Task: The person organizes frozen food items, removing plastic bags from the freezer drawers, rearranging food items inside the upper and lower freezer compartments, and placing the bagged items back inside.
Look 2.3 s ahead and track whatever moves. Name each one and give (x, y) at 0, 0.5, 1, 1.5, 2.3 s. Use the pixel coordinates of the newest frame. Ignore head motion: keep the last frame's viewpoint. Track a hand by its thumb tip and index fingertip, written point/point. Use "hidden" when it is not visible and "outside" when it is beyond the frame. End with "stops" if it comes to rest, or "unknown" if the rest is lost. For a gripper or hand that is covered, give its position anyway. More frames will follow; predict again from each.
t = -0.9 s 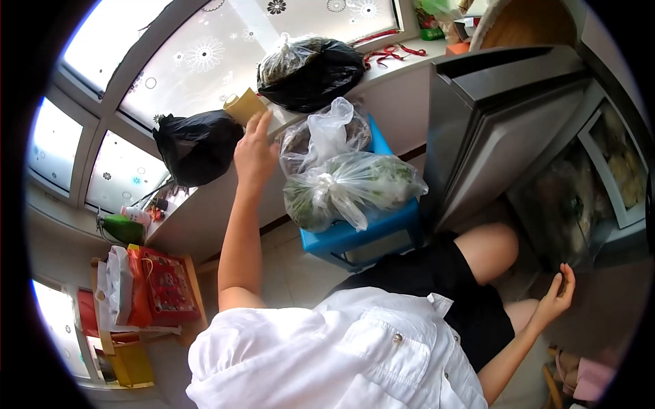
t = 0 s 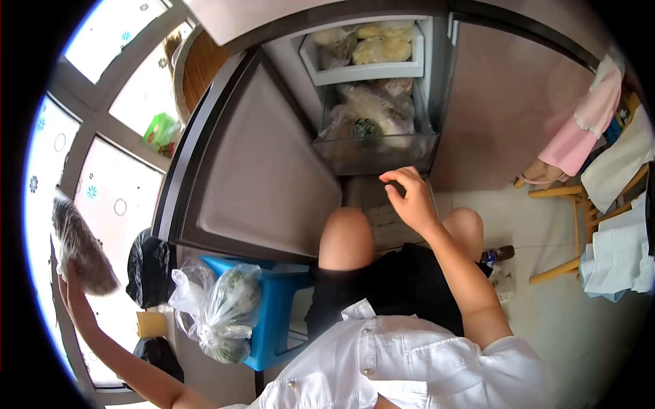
clear plastic bag of brownish food: (82, 245) (399, 126) (399, 99) (409, 94) (412, 95)
left hand: (68, 267)/(68, 254) (389, 101)/(377, 102) (396, 76)/(390, 78) (413, 106)/(389, 78) (414, 115)/(398, 81)
right hand: (390, 187)/(386, 179) (418, 171)/(414, 166) (424, 173)/(419, 169) (418, 181)/(416, 176) (418, 181)/(415, 176)

